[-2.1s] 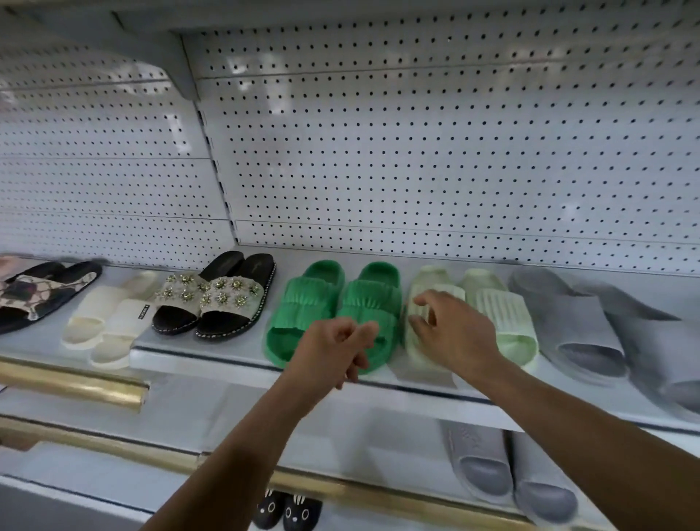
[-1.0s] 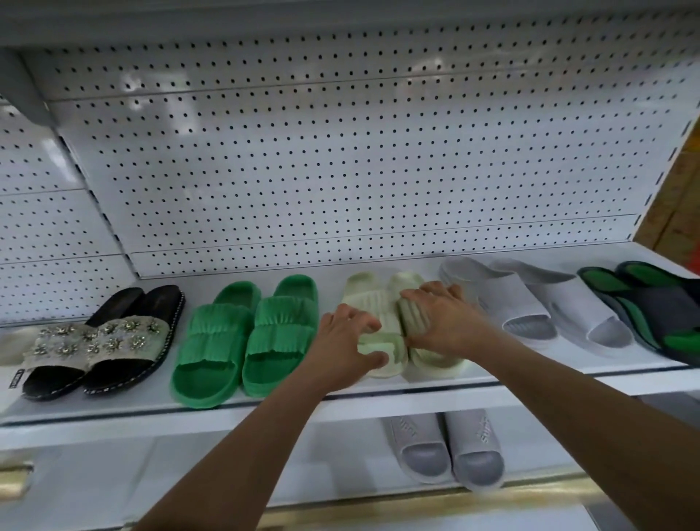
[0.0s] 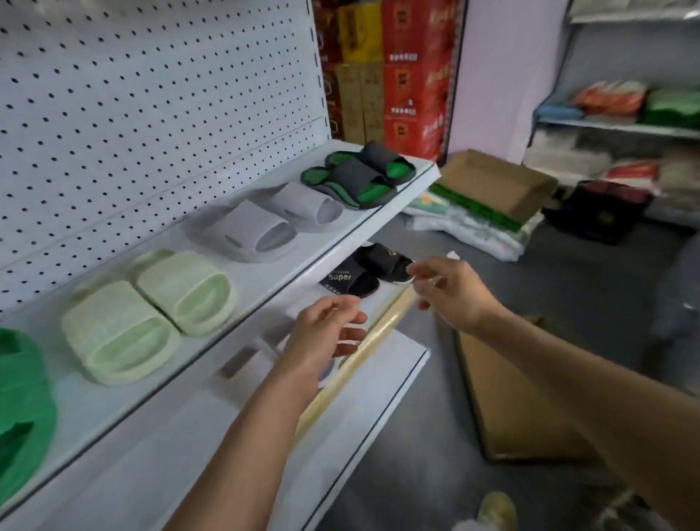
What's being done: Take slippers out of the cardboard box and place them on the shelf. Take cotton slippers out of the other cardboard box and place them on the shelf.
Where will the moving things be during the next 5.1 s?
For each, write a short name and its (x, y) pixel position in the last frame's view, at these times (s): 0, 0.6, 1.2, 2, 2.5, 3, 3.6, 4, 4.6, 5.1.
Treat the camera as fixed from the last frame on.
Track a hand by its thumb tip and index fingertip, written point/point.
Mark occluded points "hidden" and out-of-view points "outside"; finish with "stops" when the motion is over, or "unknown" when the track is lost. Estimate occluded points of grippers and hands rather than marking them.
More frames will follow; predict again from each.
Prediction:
purple plush bunny slipper: hidden hidden outside outside outside outside (606, 516) (608, 524) (596, 505) (621, 512)
left hand: (355, 303)/(360, 303) (547, 290)/(549, 291) (638, 458)/(638, 463) outside (626, 520)/(610, 524) outside outside/(593, 525) outside/(597, 529) (599, 525)/(585, 517) outside/(602, 520)
right hand: (419, 282)/(408, 273) (615, 312)/(606, 300) outside outside outside outside outside outside outside outside

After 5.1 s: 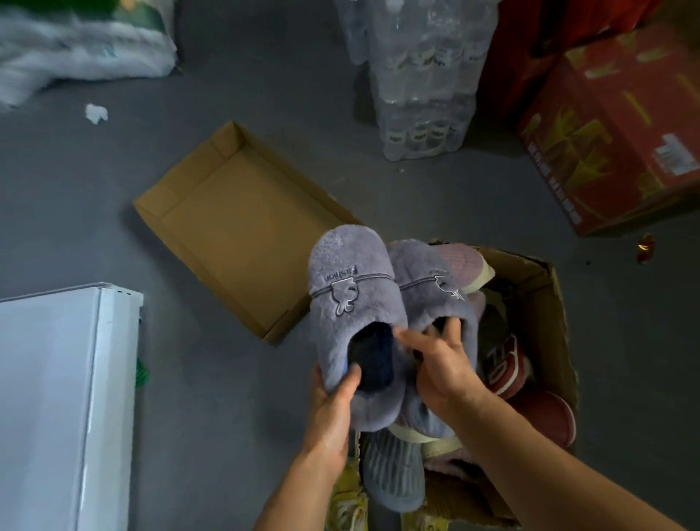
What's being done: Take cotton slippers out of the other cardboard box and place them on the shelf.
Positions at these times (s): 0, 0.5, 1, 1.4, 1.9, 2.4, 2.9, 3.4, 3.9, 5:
purple plush bunny slipper: (355, 323) (266, 340) (111, 376) (4, 409) outside outside (46, 398) (34, 403) (6, 426) hidden
purple plush bunny slipper: (435, 323) (336, 259) (161, 261) (64, 289) outside outside outside outside outside hidden
left hand: (361, 365)/(342, 353) (243, 366)/(243, 353) outside/(39, 342) outside outside outside outside/(14, 472) (27, 485)/(32, 479) outside unknown
right hand: (393, 334)/(420, 306) (311, 324)/(314, 276) (180, 331)/(156, 301) (77, 366)/(68, 324) outside outside outside outside outside unknown

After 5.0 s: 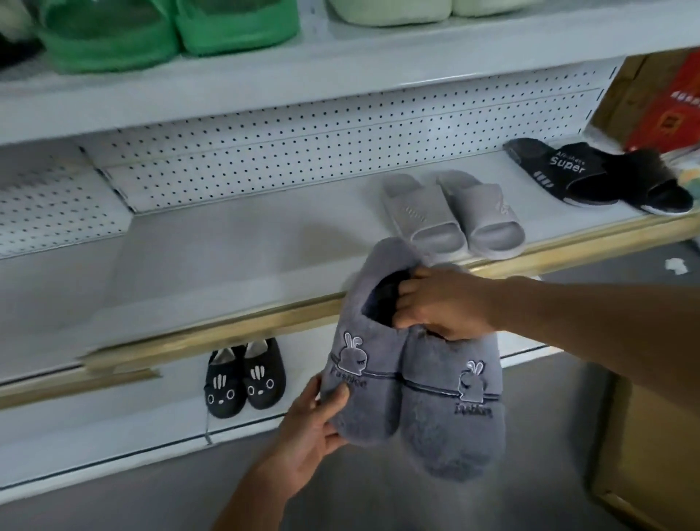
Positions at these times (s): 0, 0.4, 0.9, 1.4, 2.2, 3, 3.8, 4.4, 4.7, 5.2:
purple plush bunny slipper: (452, 383) (379, 286) (366, 274) (359, 265) (332, 223) stops
purple plush bunny slipper: (370, 345) (304, 277) (293, 275) (290, 270) (261, 240) stops
left hand: (354, 396)/(354, 374) (294, 313)/(296, 302) (281, 292)/(285, 291) (279, 304)/(283, 301) (250, 278)/(252, 268) (352, 297)/(359, 290) outside outside outside outside
right hand: (424, 325)/(405, 328) (341, 243)/(324, 252) (333, 232)/(300, 231) (387, 278)/(397, 295) (361, 242)/(367, 228) (418, 295)/(404, 291) outside outside outside outside

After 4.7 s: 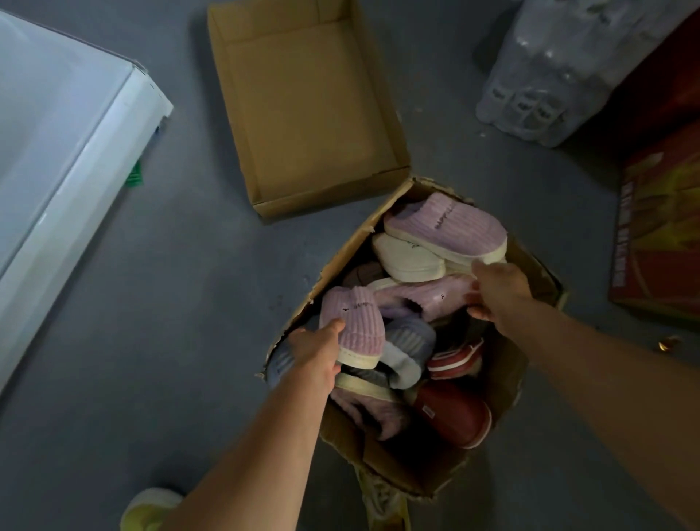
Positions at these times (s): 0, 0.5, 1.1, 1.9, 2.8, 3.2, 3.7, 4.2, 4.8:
pink ribbed slipper: (353, 325) (355, 326) (318, 330) (311, 359) (321, 354) (219, 364) outside hidden hidden
pink ribbed slipper: (446, 230) (441, 232) (383, 289) (346, 309) (257, 301) (61, 372) outside hidden hidden
left hand: (341, 317)/(315, 329) (354, 350)/(345, 348) (332, 391)/(319, 357) (320, 386)/(281, 368) (271, 323)/(288, 332) (157, 373)/(190, 366) outside unknown
right hand: (476, 262)/(477, 273) (470, 240)/(485, 246) (397, 361)/(395, 341) (389, 350)/(389, 347) (387, 276)/(379, 280) (274, 266)/(266, 254) outside unknown

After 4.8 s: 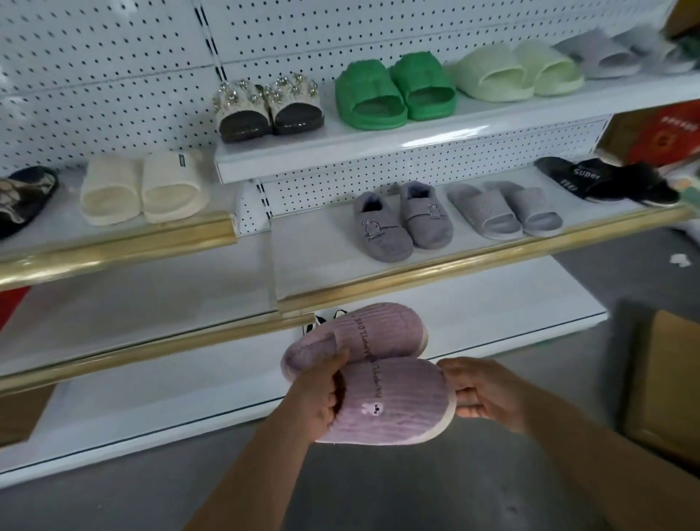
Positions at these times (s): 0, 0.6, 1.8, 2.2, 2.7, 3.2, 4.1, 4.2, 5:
pink ribbed slipper: (385, 402) (338, 423) (545, 364) (612, 347) (560, 333) (530, 310) (536, 303) (535, 303) (534, 295)
pink ribbed slipper: (359, 339) (341, 338) (558, 302) (630, 303) (584, 314) (572, 293) stops
left hand: (354, 350)/(351, 369) (302, 344)/(305, 360) (579, 282)/(559, 297) (654, 280)/(627, 289) (584, 304)/(577, 295) (549, 291)/(548, 290) (557, 288)/(555, 280) (560, 289)/(553, 280) (651, 343)/(657, 340)
right hand: (442, 373)/(432, 370) (399, 314)/(391, 331) (634, 297)/(624, 318) (690, 316)/(685, 324) (618, 331)/(613, 330) (593, 306)/(592, 308) (599, 321)/(595, 320) (599, 321)/(595, 320) (676, 368)/(667, 367)

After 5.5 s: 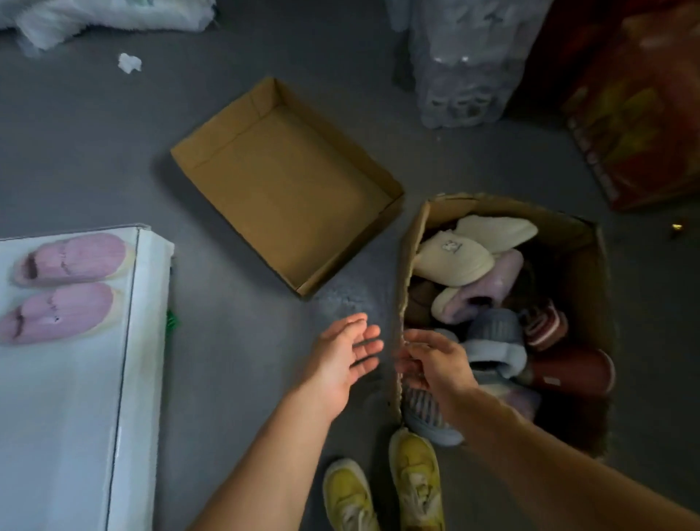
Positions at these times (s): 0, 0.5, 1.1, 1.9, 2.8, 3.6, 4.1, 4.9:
gray ribbed fleece-lined slipper: (429, 405) (429, 405) (432, 384) (444, 392) (370, 332) (344, 380) (310, 388) outside
gray ribbed fleece-lined slipper: (494, 342) (494, 342) (495, 341) (505, 334) (458, 365) (410, 415) (367, 440) outside
left hand: (363, 324)/(369, 318) (442, 361)/(446, 356) (452, 389)/(403, 368) (449, 398)/(431, 391) (352, 342)/(351, 331) (327, 392)/(319, 365) (279, 399)/(279, 369) outside
right hand: (411, 350)/(404, 339) (511, 393)/(505, 385) (504, 365)/(513, 353) (529, 349)/(536, 341) (489, 271)/(490, 280) (374, 365)/(389, 345) (323, 381)/(340, 387) outside/(44, 530)

